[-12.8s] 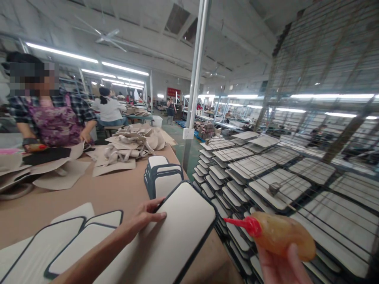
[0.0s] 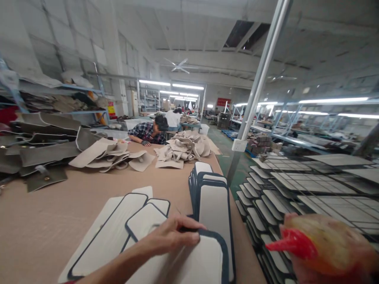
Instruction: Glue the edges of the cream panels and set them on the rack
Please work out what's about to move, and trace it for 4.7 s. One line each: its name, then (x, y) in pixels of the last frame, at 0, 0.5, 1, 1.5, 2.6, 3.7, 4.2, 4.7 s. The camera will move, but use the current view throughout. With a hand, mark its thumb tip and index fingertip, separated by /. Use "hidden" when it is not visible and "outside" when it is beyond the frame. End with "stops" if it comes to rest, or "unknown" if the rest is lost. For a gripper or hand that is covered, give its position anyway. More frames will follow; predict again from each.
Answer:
amber glue bottle with red nozzle: (320, 245) (287, 208) (289, 210) (301, 213) hidden hidden (288, 225) (283, 201)
cream panel with dark trim: (187, 267) (183, 213) (192, 230) (197, 242) (183, 229) (181, 232) (178, 233) (173, 226)
left hand: (205, 239)/(211, 241) (207, 222)/(209, 226) (228, 243)/(229, 246) (233, 247)/(239, 251) (214, 217)/(216, 218) (208, 204)/(203, 207) (205, 200)/(199, 204) (201, 204)/(200, 207)
right hand: (341, 248)/(322, 222) (292, 209)/(289, 191) (301, 214)/(283, 185) (316, 208)/(289, 185) unknown

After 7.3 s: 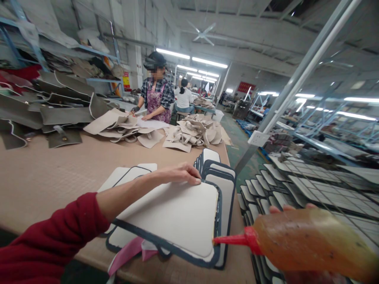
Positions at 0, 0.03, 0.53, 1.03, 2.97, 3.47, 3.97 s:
amber glue bottle with red nozzle: (307, 242) (306, 242) (300, 238) (301, 238) hidden (249, 190) hidden
cream panel with dark trim: (169, 215) (169, 215) (165, 209) (166, 205) (162, 202) (168, 194) (175, 191)
left hand: (202, 184)/(200, 188) (201, 184)/(199, 188) (196, 180)/(194, 184) (194, 172)/(192, 177) (186, 162)/(180, 167) (190, 156)/(185, 160) (192, 155)/(188, 156)
right hand: (333, 243)/(309, 210) (331, 245)/(308, 210) (323, 259)/(306, 210) (304, 251)/(315, 224) unknown

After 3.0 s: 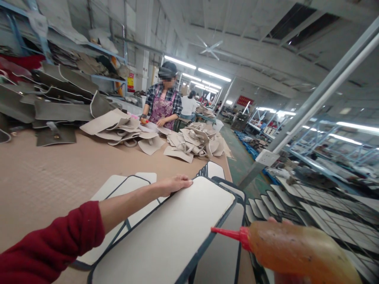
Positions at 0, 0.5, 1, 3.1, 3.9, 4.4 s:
amber glue bottle with red nozzle: hidden (280, 232) hidden hidden (290, 228) (321, 226)
cream panel with dark trim: (169, 235) (175, 221) (181, 216) (192, 206) (181, 202) (183, 204)
left hand: (199, 184)/(190, 187) (202, 176)/(195, 179) (201, 171)/(197, 173) (202, 166)/(202, 169) (201, 162)/(193, 166) (203, 167)/(193, 172)

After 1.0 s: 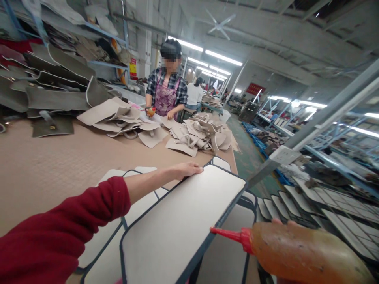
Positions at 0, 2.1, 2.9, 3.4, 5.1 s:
amber glue bottle with red nozzle: hidden hidden (329, 263) outside outside
cream panel with dark trim: (181, 224) (193, 211) (179, 212) (181, 219) (175, 231)
left hand: (206, 172)/(201, 174) (207, 165)/(207, 168) (206, 163)/(196, 166) (208, 172)/(196, 175) (203, 167)/(202, 173)

